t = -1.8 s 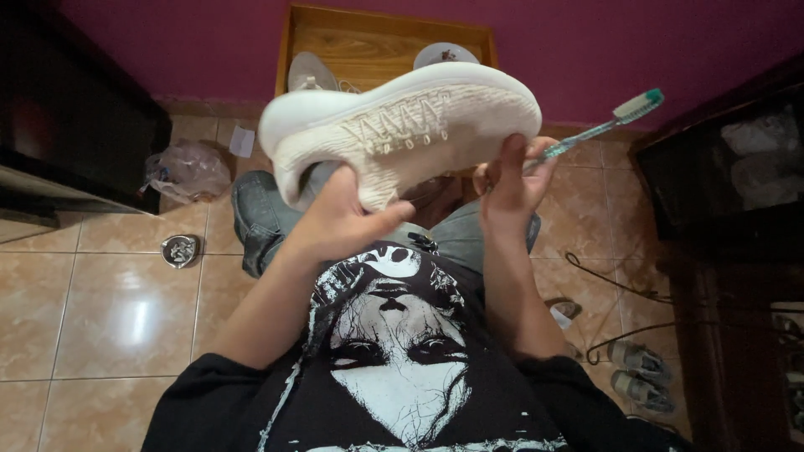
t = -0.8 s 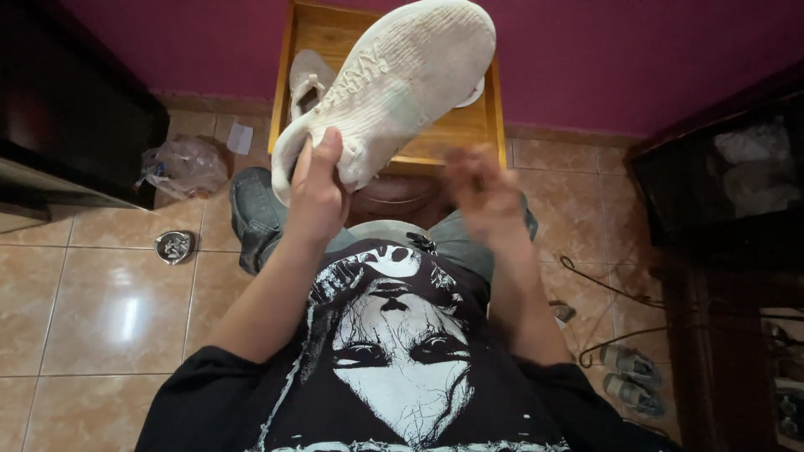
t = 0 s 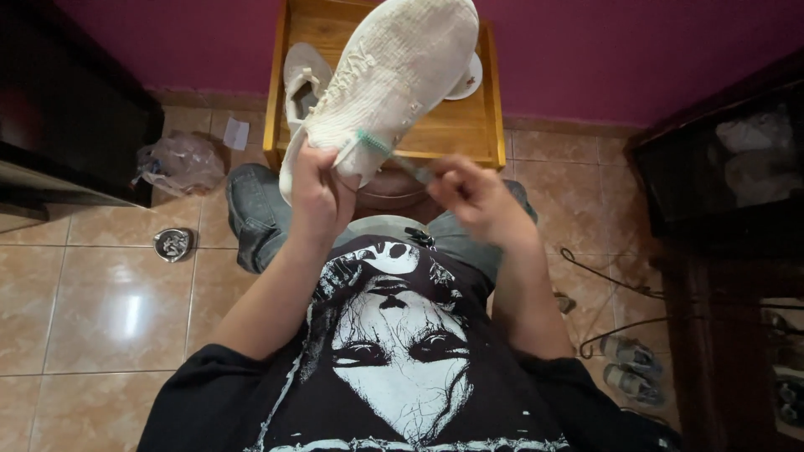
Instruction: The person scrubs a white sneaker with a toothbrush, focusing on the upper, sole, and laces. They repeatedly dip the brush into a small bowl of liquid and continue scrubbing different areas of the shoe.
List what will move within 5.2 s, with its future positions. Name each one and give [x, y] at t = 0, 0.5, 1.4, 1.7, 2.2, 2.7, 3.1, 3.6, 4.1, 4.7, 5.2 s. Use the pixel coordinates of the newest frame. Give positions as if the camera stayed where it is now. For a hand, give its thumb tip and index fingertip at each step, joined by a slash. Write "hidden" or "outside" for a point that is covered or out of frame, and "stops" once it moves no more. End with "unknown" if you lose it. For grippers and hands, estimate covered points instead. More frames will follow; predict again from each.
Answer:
white knit sneaker: [381, 90] [380, 88] [385, 92] [369, 97] [340, 88] [351, 89] [360, 86] [349, 91] [334, 95] [350, 106] [340, 97]
teal toothbrush: [404, 164] [418, 155] [547, 89] [500, 102] [381, 161] [416, 134] [425, 127] [434, 119] [376, 165] [438, 120] [374, 159]
left hand: [327, 147]/[330, 120] [317, 140]/[331, 113] [335, 147]/[338, 119] [361, 173]/[357, 139] [353, 176]/[348, 141] [348, 170]/[340, 119] [342, 173]/[332, 120] [344, 174]/[330, 121] [351, 178]/[342, 135] [363, 178]/[362, 142] [356, 180]/[349, 139]
right hand: [439, 183]/[438, 173] [433, 179]/[426, 170] [536, 125]/[521, 116] [491, 139]/[480, 131] [401, 191]/[394, 182] [424, 175]/[416, 165] [435, 170]/[425, 165] [443, 169]/[435, 138] [413, 196]/[399, 183] [448, 163]/[436, 138] [423, 196]/[407, 178]

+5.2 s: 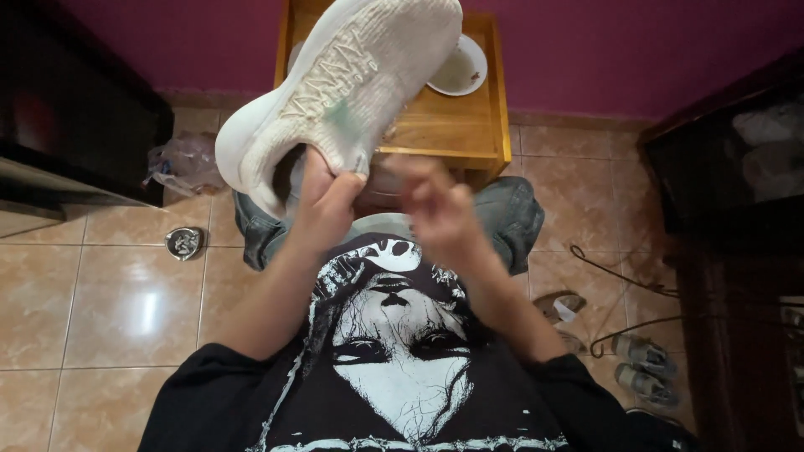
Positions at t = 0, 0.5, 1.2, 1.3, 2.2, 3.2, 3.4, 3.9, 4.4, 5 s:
teal toothbrush: [374, 153] [366, 156] [475, 99] [413, 122] [488, 90] [474, 95] [437, 117] [436, 118] [451, 106] [432, 127]
left hand: [356, 174]/[349, 133] [350, 175]/[336, 129] [358, 186]/[360, 152] [357, 184]/[358, 149] [357, 182]/[362, 132] [354, 181]/[358, 138] [350, 175]/[353, 133] [360, 185]/[364, 138] [353, 177]/[353, 123] [354, 176]/[351, 120]
right hand: [424, 191]/[407, 172] [403, 197]/[399, 174] [482, 139]/[474, 107] [447, 160]/[441, 130] [485, 134]/[487, 98] [478, 142]/[476, 106] [447, 155]/[443, 128] [457, 158]/[451, 131] [469, 153]/[467, 116] [458, 163]/[450, 133]

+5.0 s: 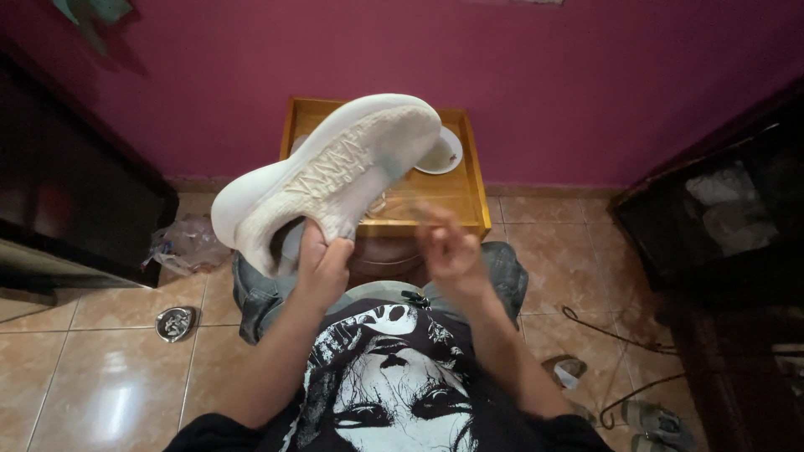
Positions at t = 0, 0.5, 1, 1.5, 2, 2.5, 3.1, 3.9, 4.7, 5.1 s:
white knit sneaker: [329, 176] [333, 172] [327, 169] [336, 182] [323, 181] [338, 175] [334, 166] [343, 163] [344, 163] [307, 151]
teal toothbrush: [412, 198] [446, 178] [413, 194] [416, 194] [442, 153] [412, 202] [405, 210] [438, 198] [438, 206] [414, 143]
left hand: [346, 243]/[343, 196] [339, 241]/[340, 204] [337, 248]/[334, 211] [346, 253]/[341, 202] [335, 246]/[343, 199] [344, 256]/[340, 216] [337, 257]/[323, 219] [308, 248]/[289, 200] [303, 245]/[282, 199] [284, 231]/[259, 186]
right hand: [436, 227]/[427, 202] [454, 216]/[442, 188] [436, 226]/[426, 202] [430, 223]/[421, 200] [441, 201]/[436, 174] [431, 233]/[429, 224] [426, 238]/[420, 214] [451, 225]/[443, 197] [453, 226]/[445, 204] [436, 184]/[425, 161]

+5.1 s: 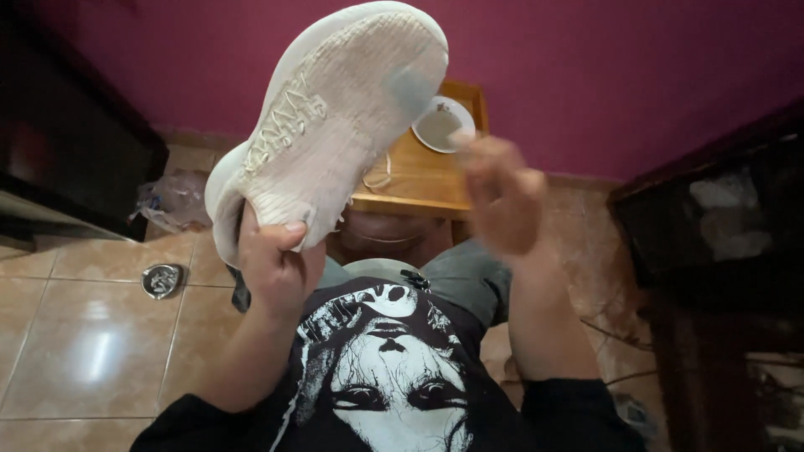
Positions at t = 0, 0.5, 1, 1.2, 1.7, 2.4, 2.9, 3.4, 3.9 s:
white knit sneaker: [329, 126] [340, 124] [351, 119] [347, 119] [346, 113] [345, 117] [336, 119] [331, 132] [346, 134]
teal toothbrush: [446, 128] [454, 128] [430, 159] [457, 127] [481, 113] [440, 161] [442, 114] [372, 209] [413, 168]
left hand: [297, 212]/[272, 161] [271, 213]/[279, 169] [273, 217]/[284, 160] [268, 218]/[280, 166] [268, 212]/[279, 156] [278, 217]/[283, 157] [308, 218]/[294, 168] [273, 192]/[308, 154] [274, 183]/[320, 153]
right hand: [465, 176]/[456, 149] [466, 170]/[454, 151] [465, 155]/[459, 151] [476, 134]/[471, 123] [494, 135]/[484, 128] [479, 148]/[473, 152] [450, 164]/[446, 164] [428, 224]/[415, 213] [433, 193]/[421, 189]

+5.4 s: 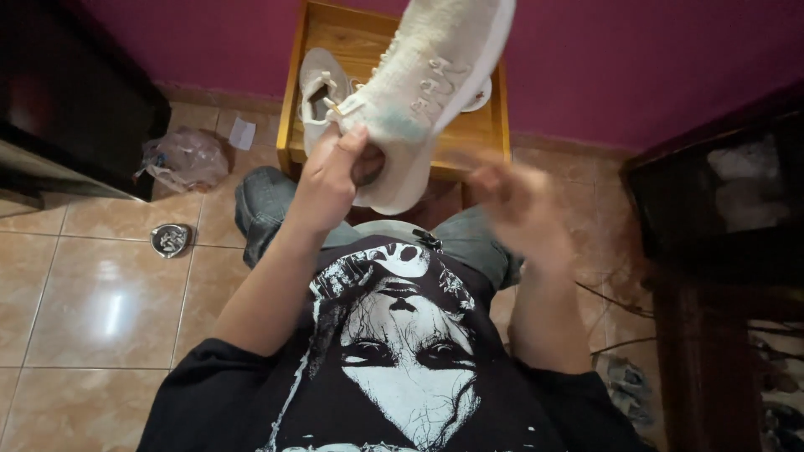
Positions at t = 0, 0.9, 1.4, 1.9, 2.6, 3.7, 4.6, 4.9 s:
white knit sneaker: [423, 85] [400, 67] [412, 74] [419, 70] [426, 80] [383, 70] [389, 59] [395, 65]
teal toothbrush: [446, 151] [433, 131] [471, 99] [449, 90] [519, 29] [446, 125] [492, 72] [468, 106]
left hand: [362, 126]/[377, 113] [342, 121]/[383, 105] [314, 120]/[384, 101] [294, 132]/[384, 105] [312, 132]/[376, 124] [426, 202]/[392, 142] [406, 159]/[389, 170] [405, 159]/[389, 173]
right hand: [480, 181]/[466, 156] [500, 152]/[474, 136] [500, 147]/[483, 149] [484, 160]/[473, 125] [533, 116]/[525, 106] [488, 154]/[465, 123] [521, 115]/[508, 80] [502, 138]/[488, 109]

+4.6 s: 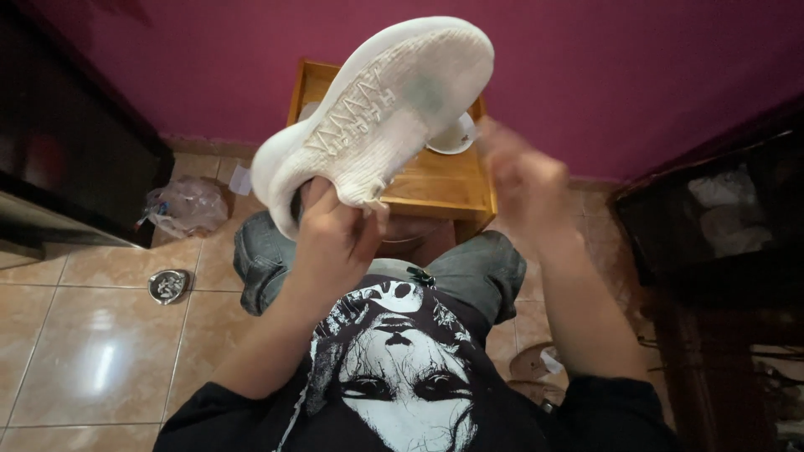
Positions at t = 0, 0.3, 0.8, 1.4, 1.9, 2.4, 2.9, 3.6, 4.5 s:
white knit sneaker: [373, 119] [378, 124] [381, 123] [385, 121] [388, 118] [400, 123] [402, 124] [394, 124] [446, 109]
teal toothbrush: [465, 126] [446, 154] [467, 131] [490, 98] [419, 171] [469, 121] [405, 202] [394, 227] [530, 201]
left hand: [390, 203]/[376, 213] [390, 203]/[376, 215] [392, 201]/[384, 207] [375, 199]/[375, 205] [351, 182]/[364, 196] [337, 176]/[371, 191] [316, 158]/[359, 179] [302, 155]/[344, 167] [402, 202]/[363, 139]
right hand: [494, 160]/[479, 131] [479, 181]/[464, 156] [480, 175]/[469, 142] [516, 141]/[508, 109] [441, 198]/[432, 181] [482, 167]/[472, 148] [447, 209]/[435, 204] [428, 224]/[419, 219] [414, 219]/[478, 201]

